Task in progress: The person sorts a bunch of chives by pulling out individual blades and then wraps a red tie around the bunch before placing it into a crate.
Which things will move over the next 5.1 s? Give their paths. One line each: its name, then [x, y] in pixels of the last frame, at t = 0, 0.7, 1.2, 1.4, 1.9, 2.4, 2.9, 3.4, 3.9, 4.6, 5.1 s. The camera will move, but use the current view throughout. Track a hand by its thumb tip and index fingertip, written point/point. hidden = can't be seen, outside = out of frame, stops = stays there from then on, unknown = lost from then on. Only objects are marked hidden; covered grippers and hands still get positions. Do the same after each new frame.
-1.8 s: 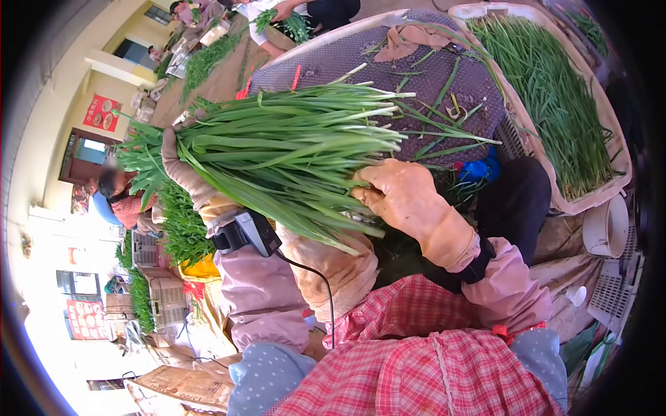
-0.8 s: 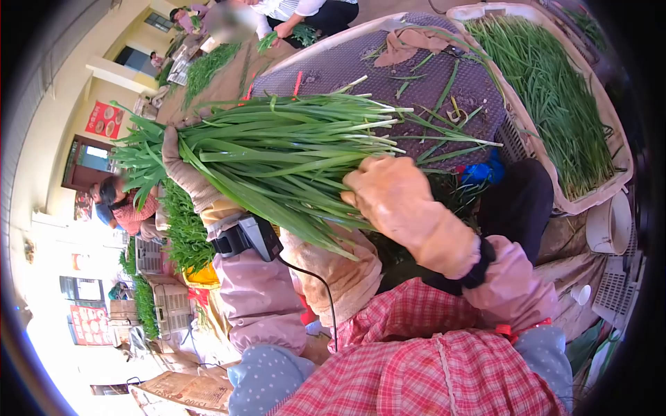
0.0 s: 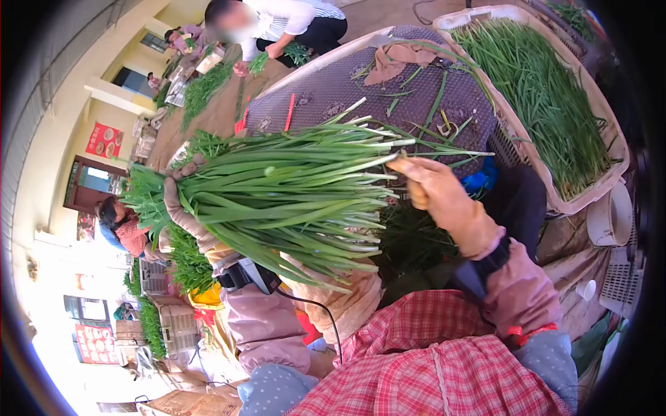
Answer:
bunch of green chives: [276, 198] [279, 219] [273, 245] [261, 260] [184, 291] [177, 274] [162, 243] [179, 265] [187, 274] [195, 260] [168, 284]
red tie strip: [289, 113] [289, 113] [289, 113] [289, 113] [289, 113] [286, 141] [270, 221] [325, 229] [344, 231] [351, 246] [276, 112]
left hand: [168, 181]/[174, 175] [157, 232]/[155, 220] [152, 270]/[150, 258] [148, 288]/[144, 275] [97, 321]/[93, 309] [99, 302]/[95, 291] [90, 263]/[86, 251] [90, 284]/[86, 273] [96, 273]/[93, 274] [121, 252]/[120, 249] [101, 297]/[99, 290]
right hand: [407, 166]/[391, 172] [389, 174]/[393, 162] [353, 181]/[351, 171] [369, 200]/[361, 193] [273, 190]/[278, 182] [311, 178]/[296, 164] [266, 204]/[237, 158] [322, 206]/[310, 186] [376, 226]/[379, 225] [375, 239]/[374, 236] [332, 148]/[341, 162]

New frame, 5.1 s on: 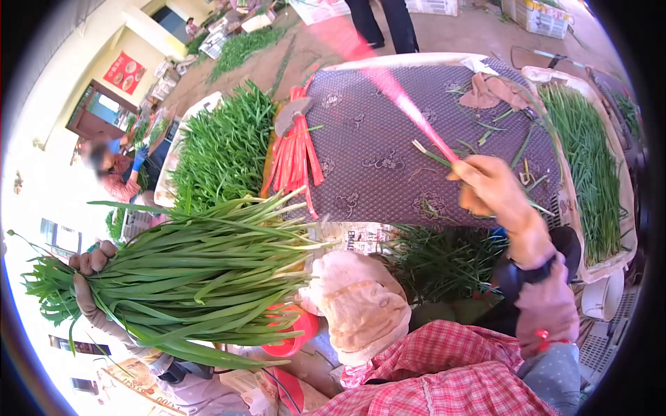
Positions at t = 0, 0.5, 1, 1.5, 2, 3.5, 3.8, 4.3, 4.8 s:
bunch of green chives: [187, 276] [209, 274] [456, 131] [524, 157] [519, 137] [461, 263] [432, 263] [447, 258] [463, 272]
red tie strip: [398, 96] [390, 136] [399, 135] [408, 134] [417, 133] stops
left hand: [79, 277]/[77, 264] [72, 262]/[74, 238] outside [574, 47]/[564, 43] [553, 27]/[544, 24] [407, 338]/[372, 292] [338, 356]/[326, 317] [436, 228]/[415, 206] [464, 256]/[447, 215]
right hand: [460, 165]/[455, 182] [404, 178]/[427, 172] [466, 180]/outside [507, 99]/[513, 58] [499, 71]/[499, 42] [526, 235]/[485, 223] [509, 244]/[476, 232] [498, 251]/[478, 238] [507, 269]/[478, 245]

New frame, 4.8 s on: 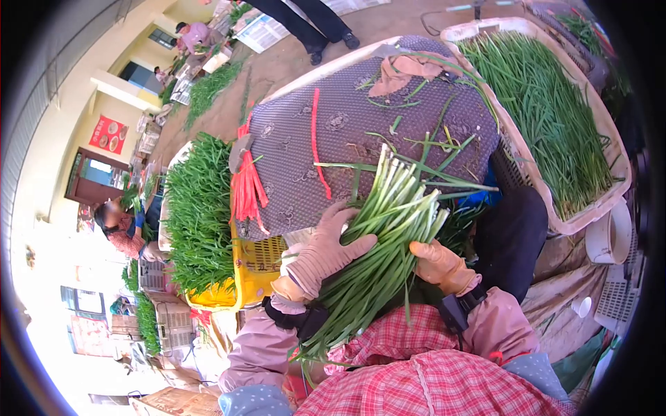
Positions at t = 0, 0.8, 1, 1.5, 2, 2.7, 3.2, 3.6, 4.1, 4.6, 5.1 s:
bunch of green chives: [373, 255] [342, 276] [343, 268] [238, 145] [282, 142] [285, 141] [295, 151] [288, 155] [289, 158] [280, 163] [280, 163]
few loose chive stalks: hidden hidden hidden hidden [303, 180] [303, 180] [303, 180] [303, 180] [303, 180] [303, 180] [324, 166]
left hand: [370, 240]/[349, 206] [383, 318]/[314, 259] [370, 297]/[323, 251] [231, 171]/[236, 101] [296, 153]/[302, 109] [304, 155]/[302, 111] [311, 168]/[302, 126] [313, 171]/[297, 119] [317, 172]/[303, 125] [305, 171]/[292, 132] [313, 189]/[312, 180]
right hand: [416, 245]/[390, 227] [361, 300]/[344, 250] [359, 304]/[337, 264] [244, 155]/[243, 144] [322, 149]/[324, 157] [323, 187]/[320, 183] [345, 196]/[333, 191] [323, 100]/[327, 95] [321, 135]/[318, 117] [380, 178]/[376, 175] [300, 175]/[309, 164]

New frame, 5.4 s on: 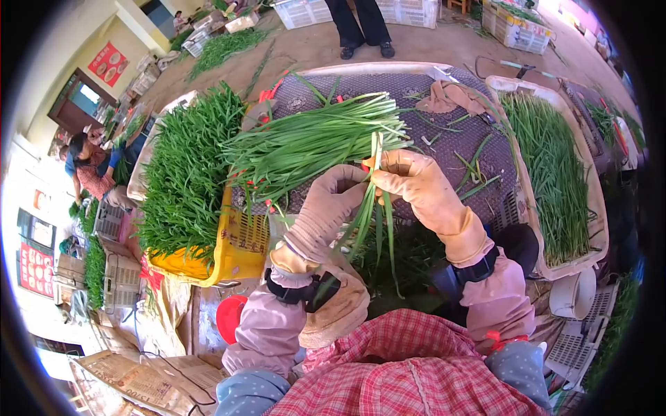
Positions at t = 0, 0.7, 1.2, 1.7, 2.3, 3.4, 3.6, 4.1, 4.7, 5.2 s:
bunch of green chives: [312, 140] [312, 140] [312, 140] [331, 132] [314, 133] [323, 135] [323, 132] [322, 134] [324, 132] [326, 130]
few loose chive stalks: [373, 198] [365, 231] [346, 92] hidden hidden hidden hidden hidden hidden hidden
left hand: [366, 184]/[368, 181] [367, 229]/[367, 218] [332, 100]/[332, 95] [361, 122]/[364, 114] [364, 153]/[343, 107] [363, 161]/[351, 108] [362, 160]/[350, 108] [363, 161]/[355, 112] unknown
right hand: [375, 175]/[367, 168] [397, 214]/[390, 204] [404, 171]/[406, 153] [396, 121]/[396, 115] [366, 135]/[367, 120] [381, 100]/[381, 100] [385, 116]/[381, 113] [387, 88]/[382, 88] [384, 115]/[383, 116] [377, 124]/[378, 117]

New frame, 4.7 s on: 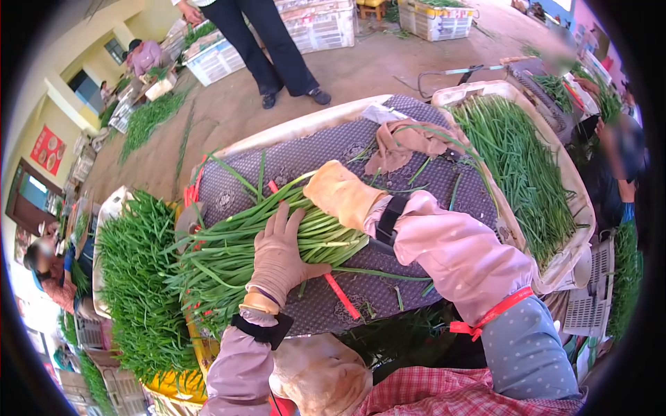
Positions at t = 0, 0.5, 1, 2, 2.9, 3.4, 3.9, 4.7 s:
right hand: [331, 200]/[330, 200] [325, 213]/[323, 201] [321, 201]/[322, 186] [388, 334]/[380, 320] [418, 298]/[411, 309] [410, 362]/[397, 329] [400, 375]/[411, 347] [434, 350]/[451, 311]

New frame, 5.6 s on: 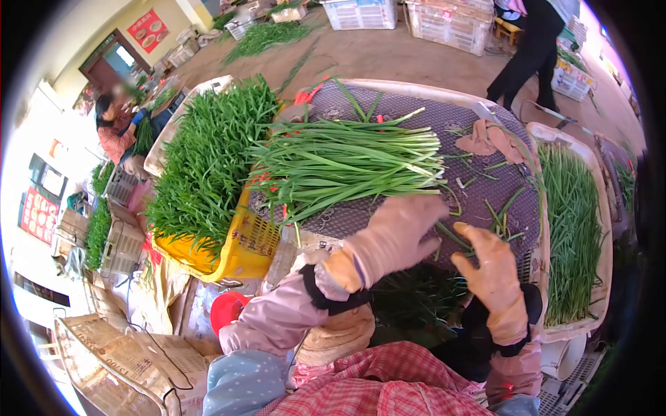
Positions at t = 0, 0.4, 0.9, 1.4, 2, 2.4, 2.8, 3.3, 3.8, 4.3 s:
single chive blade: hidden hidden hidden hidden [290, 86] [315, 82] [332, 88] hidden hidden hidden
left hand: [435, 244]/[442, 209] [387, 160]/[374, 131] [386, 180]/[387, 171] [390, 195]/[392, 186] [386, 176]/[388, 153] [389, 173]/[390, 148] [390, 174]/[390, 150] [389, 174]/[389, 151] [401, 181]/[390, 147] [366, 167]/[373, 158]
right hand: [458, 258]/[462, 227] [383, 167]/[377, 152] [300, 155]/[293, 156] [246, 126]/[254, 122] [279, 61]/[280, 64] [316, 46]/[310, 49] [348, 55]/[338, 63] outside [331, 215]/[323, 212] [321, 158]/[323, 145]

